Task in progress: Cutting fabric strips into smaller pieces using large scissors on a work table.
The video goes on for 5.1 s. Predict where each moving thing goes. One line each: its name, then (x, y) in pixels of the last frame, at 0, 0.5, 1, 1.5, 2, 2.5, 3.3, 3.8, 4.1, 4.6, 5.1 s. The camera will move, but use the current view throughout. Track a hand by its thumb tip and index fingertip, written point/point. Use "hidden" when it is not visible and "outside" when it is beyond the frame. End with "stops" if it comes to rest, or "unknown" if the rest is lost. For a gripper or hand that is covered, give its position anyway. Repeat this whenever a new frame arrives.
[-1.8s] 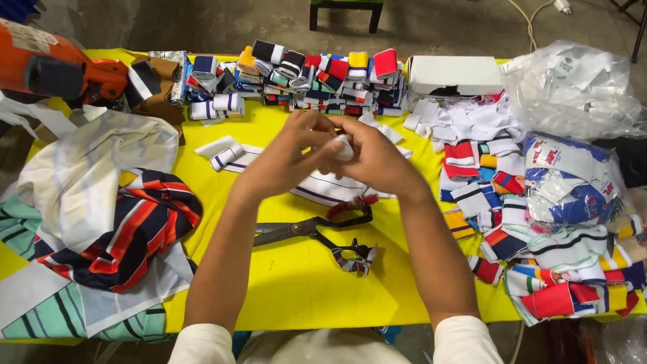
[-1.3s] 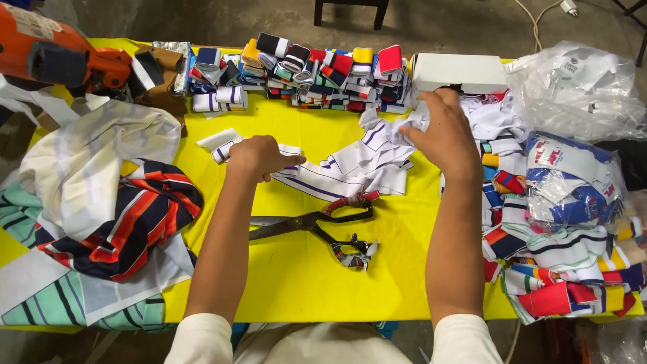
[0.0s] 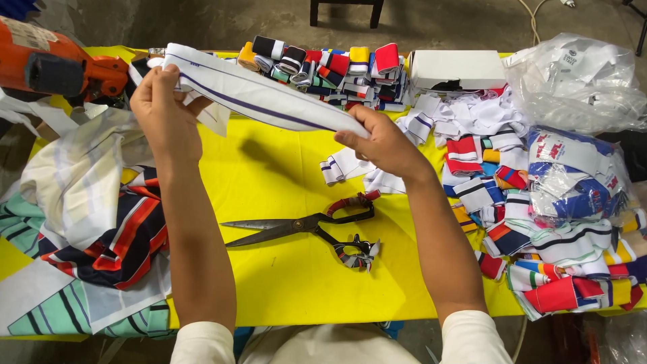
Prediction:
long white fabric strip with purple stripe: (263, 98) (316, 132) (332, 164) (331, 159) (334, 152) (338, 111) (305, 162) (307, 162) (304, 164) (306, 154) (307, 156)
left hand: (172, 66)/(184, 79) (234, 140)/(224, 131) (347, 161)/(346, 145) (347, 154)/(349, 140) (346, 157)/(347, 144) (215, 115)/(220, 86) (307, 188)/(318, 161) (307, 169)/(309, 171) (306, 166)/(311, 168) (289, 145)/(296, 135) (285, 148)/(290, 129)
right hand: (334, 135)/(337, 127) (369, 123)/(374, 110) (359, 145)/(350, 128) (354, 142)/(349, 138) (354, 129)/(352, 135) (519, 69)/(516, 69) (311, 156)/(306, 164) (329, 164)/(335, 174) (326, 167)/(333, 176) (351, 238)/(331, 207) (351, 244)/(324, 210)

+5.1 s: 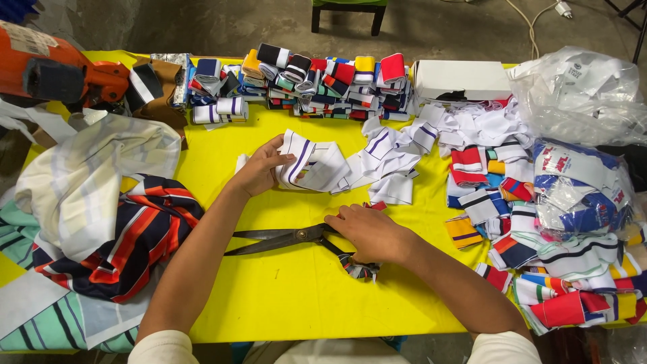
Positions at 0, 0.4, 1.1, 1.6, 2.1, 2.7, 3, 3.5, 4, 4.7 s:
large black scissors with cloth-wrapped handles: (311, 235) (314, 229) (342, 180) (349, 179) (333, 191) (332, 185) (329, 185) (326, 187) stops
long white fabric strip with purple stripe: (311, 166) (309, 168) (309, 165) (278, 142) (279, 137) (287, 152) (283, 153) (278, 159) stops
left hand: (289, 158)/(294, 138) (280, 162)/(289, 143) (285, 146)/(292, 138) (275, 116)/(275, 102) (285, 121)/(284, 91) (301, 123)/(293, 128) (297, 127)/(289, 127) (292, 137)/(280, 134) stops
right hand: (357, 257)/(328, 222) (360, 245)/(331, 219) (373, 229)/(352, 187) (366, 190)/(353, 205) (370, 218)/(333, 201) (342, 228)/(341, 217) (342, 241)/(341, 218) (338, 245)/(333, 209) (333, 244)/(331, 208) (333, 236)/(331, 208)

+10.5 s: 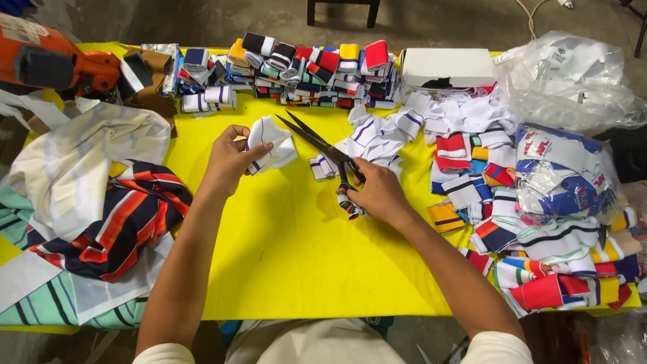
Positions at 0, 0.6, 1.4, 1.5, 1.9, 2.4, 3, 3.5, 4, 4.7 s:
long white fabric strip with purple stripe: (270, 145) (289, 160) (287, 153) (290, 155) (297, 161) (303, 159) (301, 160) (279, 158) (304, 124) (275, 156)
left hand: (270, 149)/(256, 136) (296, 164)/(290, 153) (274, 152)/(281, 138) (277, 155)/(285, 138) (290, 171)/(297, 153) (292, 162)/(290, 161) (298, 167)/(305, 163) (285, 155)/(297, 134) (197, 124)/(248, 130) (276, 151)/(284, 148)
right hand: (348, 194)/(350, 168) (302, 168)/(304, 164) (307, 159)/(308, 159) (302, 163)/(305, 159) (312, 160)/(316, 158) (327, 155)/(324, 155) (312, 161)/(306, 150) (294, 176)/(285, 173) (377, 111)/(362, 102) (305, 177)/(302, 160)

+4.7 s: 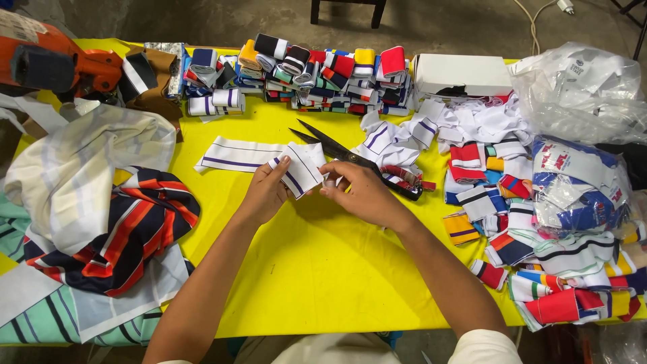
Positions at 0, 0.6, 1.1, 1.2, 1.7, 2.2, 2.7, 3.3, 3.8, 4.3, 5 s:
large black scissors with cloth-wrapped handles: (359, 162) (361, 163) (366, 162) (367, 162) (359, 151) (331, 164) (317, 180) (296, 196) (306, 183) stops
long white fabric strip with purple stripe: (289, 165) (287, 163) (282, 161) (282, 161) (266, 147) (279, 102) (228, 95) (219, 93) (248, 111) (235, 100) (247, 105)
left hand: (292, 161)/(298, 156) (296, 159)/(290, 151) (292, 157)/(283, 147) (294, 158)/(284, 149) (280, 153)/(265, 135) (296, 120)/(279, 86) (242, 101)/(217, 75) (233, 104)/(209, 72) (277, 148)/(256, 101) (253, 89)/(253, 86) (285, 106)/(248, 98)
right hand: (326, 190)/(321, 172) (376, 205)/(390, 182) (392, 192)/(390, 176) (390, 193)/(387, 177) (382, 180)/(374, 179) (347, 188)/(327, 194) (342, 212)/(313, 215) (309, 237)/(301, 238) (312, 249)/(313, 226) (308, 254)/(313, 229) (307, 240)/(311, 225)

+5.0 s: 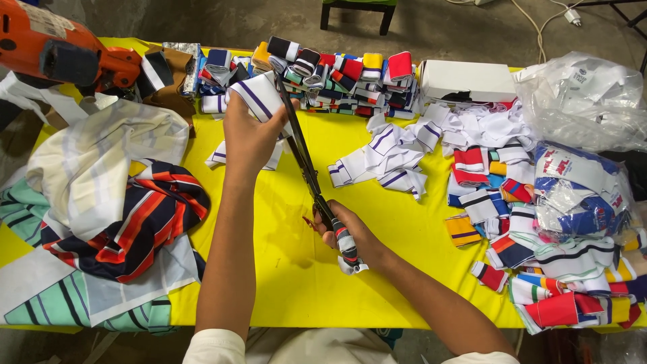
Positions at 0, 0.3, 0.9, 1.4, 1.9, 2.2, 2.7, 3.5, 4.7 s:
long white fabric strip with purple stripe: (261, 101) (264, 100) (256, 97) (265, 100) (264, 97) (273, 97) (276, 92) (271, 86) (264, 83)
left hand: (296, 103)/(261, 95) (275, 90)/(260, 89) (254, 93)/(246, 82) (288, 99)/(262, 79) (282, 94)/(261, 82) (297, 103)/(269, 79) (290, 93)/(276, 78) (284, 96)/(269, 72) (281, 94)/(266, 66)
right hand: (312, 233)/(316, 220) (314, 229)/(313, 217) (312, 233)/(311, 231) (324, 236)/(316, 225) (314, 238)/(317, 224) (323, 232)/(316, 219) (330, 200)/(320, 209) (333, 198)/(326, 214) (330, 226)/(328, 223)

